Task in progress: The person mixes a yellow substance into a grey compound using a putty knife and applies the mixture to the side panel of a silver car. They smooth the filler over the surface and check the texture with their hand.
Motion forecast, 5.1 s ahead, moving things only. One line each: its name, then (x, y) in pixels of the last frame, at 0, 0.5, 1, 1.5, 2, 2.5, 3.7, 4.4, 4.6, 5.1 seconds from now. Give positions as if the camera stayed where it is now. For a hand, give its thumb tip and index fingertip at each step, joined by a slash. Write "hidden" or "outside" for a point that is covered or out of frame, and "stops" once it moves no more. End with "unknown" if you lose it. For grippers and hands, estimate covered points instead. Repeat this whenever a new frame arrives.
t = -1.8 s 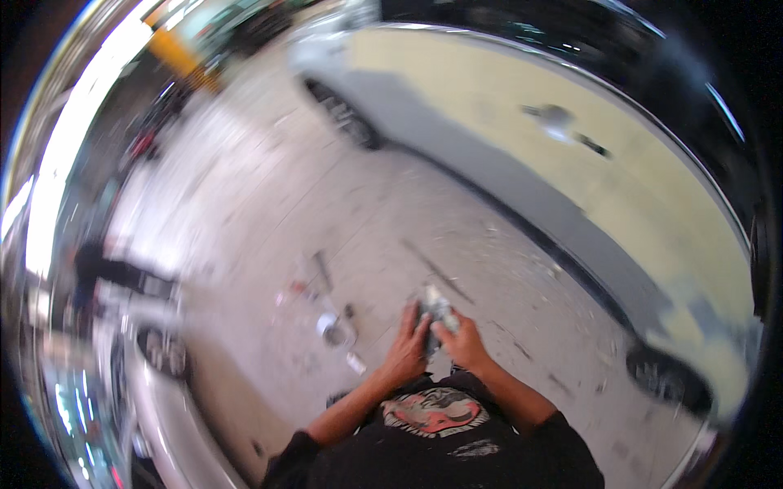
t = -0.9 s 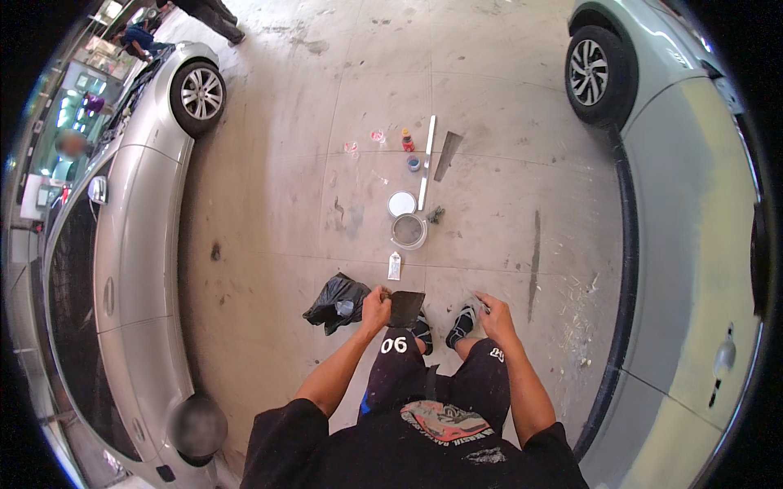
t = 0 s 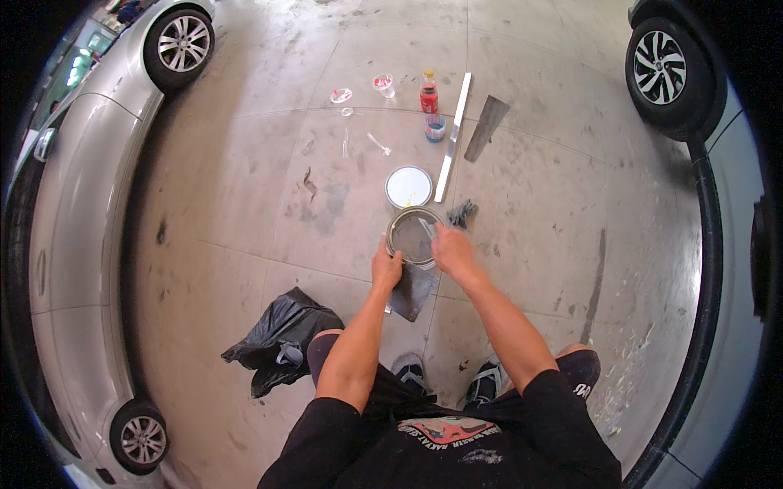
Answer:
dark wide metal scraper: (411, 292) (404, 299) (401, 303) (401, 301) (399, 293) (410, 242) (394, 287) (431, 301) (430, 303) (425, 306)
pale filler-stained putty knife: (428, 230) hidden hidden hidden (404, 233) (449, 222) (470, 224) hidden hidden hidden
open metal can of filler: (415, 236) (417, 234) (419, 229) (421, 228) (415, 236) (424, 254) (424, 254) (416, 241) (418, 239) (425, 233)
left hand: (399, 252)/(382, 233) (399, 257)/(382, 236) (398, 260)/(382, 238) (396, 258)/(381, 237) (391, 257)/(374, 244) (381, 238)/(386, 228) (381, 254)/(377, 258) (417, 266)/(404, 255) stops
right hand: (434, 241)/(438, 230) (418, 228)/(419, 230) (407, 242)/(406, 241) (407, 253)/(406, 251) (417, 237)/(413, 230) (451, 237)/(436, 215) (476, 236)/(473, 217) (430, 241)/(430, 241) (435, 241)/(436, 240) (423, 258)/(424, 256)

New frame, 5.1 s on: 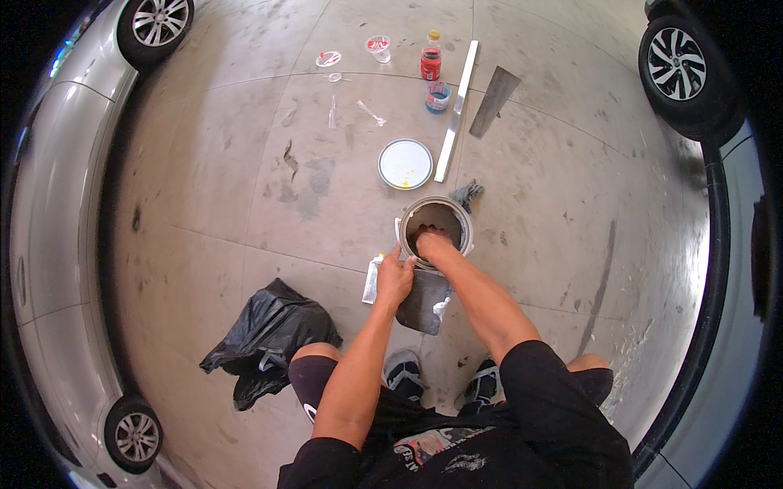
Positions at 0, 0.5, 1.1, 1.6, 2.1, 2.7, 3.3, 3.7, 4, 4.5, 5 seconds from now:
dark wide metal scraper: (423, 302) (426, 298) (416, 305) (422, 303) (426, 300) (417, 264) (442, 243) (436, 248) (441, 248) (422, 236) (431, 250)
pale filler-stained putty knife: hidden hidden hidden hidden hidden (481, 224) (495, 233) (494, 241) (501, 252) (492, 265) (488, 255)
open metal can of filler: (436, 231) (438, 238) (431, 234) (433, 233) (435, 233) (444, 267) stops
left hand: (413, 260)/(405, 245) (414, 257)/(399, 241) (413, 258)/(397, 243) (415, 259)/(399, 243) (416, 257)/(401, 243) (397, 249)/(400, 247) (421, 250)/(419, 217) (416, 260)/(410, 225) (414, 264)/(411, 226) (391, 249)/(392, 216) (404, 253)/(408, 226)
right hand: (421, 244)/(421, 242) (430, 238)/(428, 236) (442, 231)/(443, 230) (444, 219)/(445, 221) (430, 224)/(430, 224) (491, 222)/(482, 209) (501, 260)/(486, 228) (509, 263)/(494, 232) (509, 268)/(497, 242) (504, 264)/(491, 248) (497, 277)/(491, 251)

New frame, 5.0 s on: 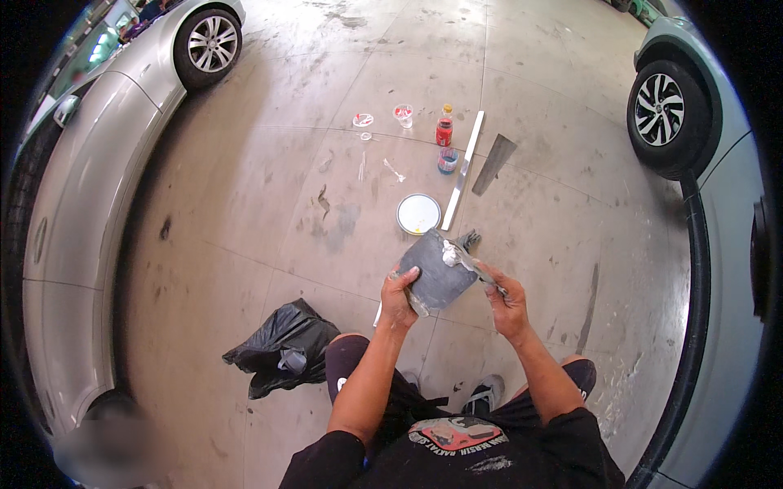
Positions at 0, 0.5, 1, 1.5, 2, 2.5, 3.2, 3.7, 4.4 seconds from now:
dark wide metal scraper: (436, 271) (346, 255) (358, 280) (422, 318) (429, 317) (451, 293) (442, 290) stops
pale filler-stained putty knife: (476, 268) (478, 288) (392, 325) (468, 339) (488, 332) (489, 361) (461, 351) (456, 349) (454, 353)
open metal can of filler: (445, 273) (445, 273) (445, 273) (446, 267) (379, 253) stops
white tube of yellow hardener: (378, 314) (378, 314) (387, 312) (462, 324) (479, 310) (478, 339) (452, 330) (446, 328) (443, 334)
left hand: (416, 270)/(419, 252) (326, 263)/(324, 250) (327, 284)/(324, 275) (408, 294)/(407, 292) (416, 300)/(417, 291) (440, 288)/(439, 274) (446, 327)/(446, 331) (438, 323)/(437, 324) (439, 324)/(434, 327)
right hand: (483, 285)/(478, 265) (487, 289)/(487, 282) (390, 304)/(403, 297) (459, 317)/(470, 292) (476, 301)/(475, 291) (475, 330)/(477, 322) (451, 324)/(455, 321) (446, 321)/(448, 318) (445, 323)/(447, 321)

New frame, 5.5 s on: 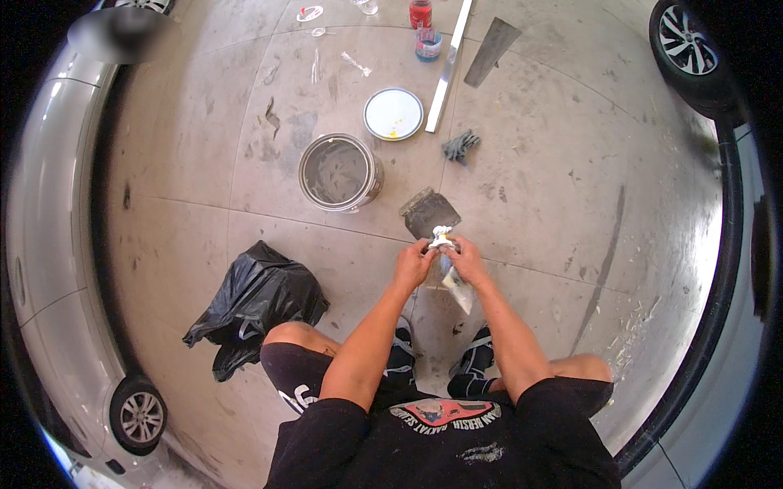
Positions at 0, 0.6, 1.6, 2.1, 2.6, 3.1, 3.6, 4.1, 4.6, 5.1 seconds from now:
white tube of yellow hardener: (443, 254) (447, 236) (444, 236) (445, 244) (440, 249) (443, 255) (444, 266) stops
left hand: (434, 250)/(431, 245) (443, 257)/(447, 256) (436, 246)/(434, 253) (439, 246)/(444, 250) (439, 247)/(443, 247) (438, 250)/(444, 244) (439, 255)/(442, 249) (435, 255)/(435, 243) stops

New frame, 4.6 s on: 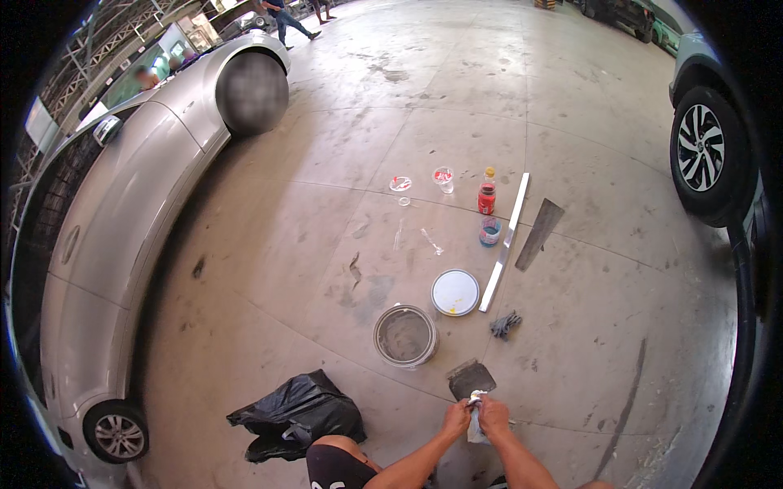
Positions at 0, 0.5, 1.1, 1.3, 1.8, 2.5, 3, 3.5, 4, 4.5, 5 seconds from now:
dark wide metal scraper: (471, 379) (471, 379) (471, 379) (471, 379) (471, 379) (471, 379) (471, 379) (471, 379) (471, 379) (479, 382) (468, 401)
pale filler-stained putty knife: (482, 433) (480, 433) (482, 438) (478, 438) (481, 442) (479, 442) (482, 440) (496, 430) (498, 429) (521, 434) (531, 418)
white tube of yellow hardener: (475, 418) (474, 415) (471, 414) (471, 414) (472, 416) (472, 404) (476, 399) (490, 389) (496, 394) (510, 411) (527, 394)
left hand: (470, 405)/(471, 403) (468, 403)/(467, 404) (467, 409)/(466, 410) (468, 407)/(465, 408) (468, 413)/(467, 411) (469, 406)/(466, 407) (476, 404)/(470, 404) (488, 394)/(481, 396) (488, 394)/(483, 397) (461, 373)/(465, 360) (446, 392)/(451, 375)
right hand: (477, 403)/(480, 398) (479, 401)/(481, 400) (476, 407)/(479, 405) (475, 405)/(478, 404) (477, 411)/(480, 409) (477, 403)/(479, 402) (480, 400)/(483, 401) (492, 389)/(494, 391) (493, 389)/(495, 391) (510, 399)/(513, 397) (529, 381)/(531, 375)

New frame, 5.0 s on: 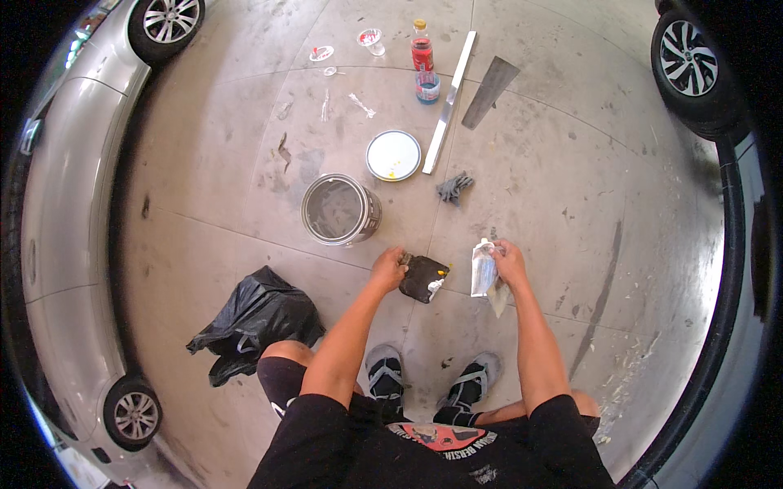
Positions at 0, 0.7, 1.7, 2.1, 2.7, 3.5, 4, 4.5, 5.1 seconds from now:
dark wide metal scraper: (423, 278) (269, 224) hidden hidden hidden hidden hidden hidden hidden
pale filler-stained putty knife: (498, 296) (456, 344) outside hidden hidden hidden hidden hidden hidden
white tube of yellow hardener: (483, 268) (432, 241) (432, 241) (432, 241) (432, 241) (432, 241) (432, 241) hidden hidden
left hand: (401, 268)/(403, 248) (241, 235)/(242, 222) unknown
right hand: (491, 252)/(493, 246) (461, 304)/(452, 315) outside unknown

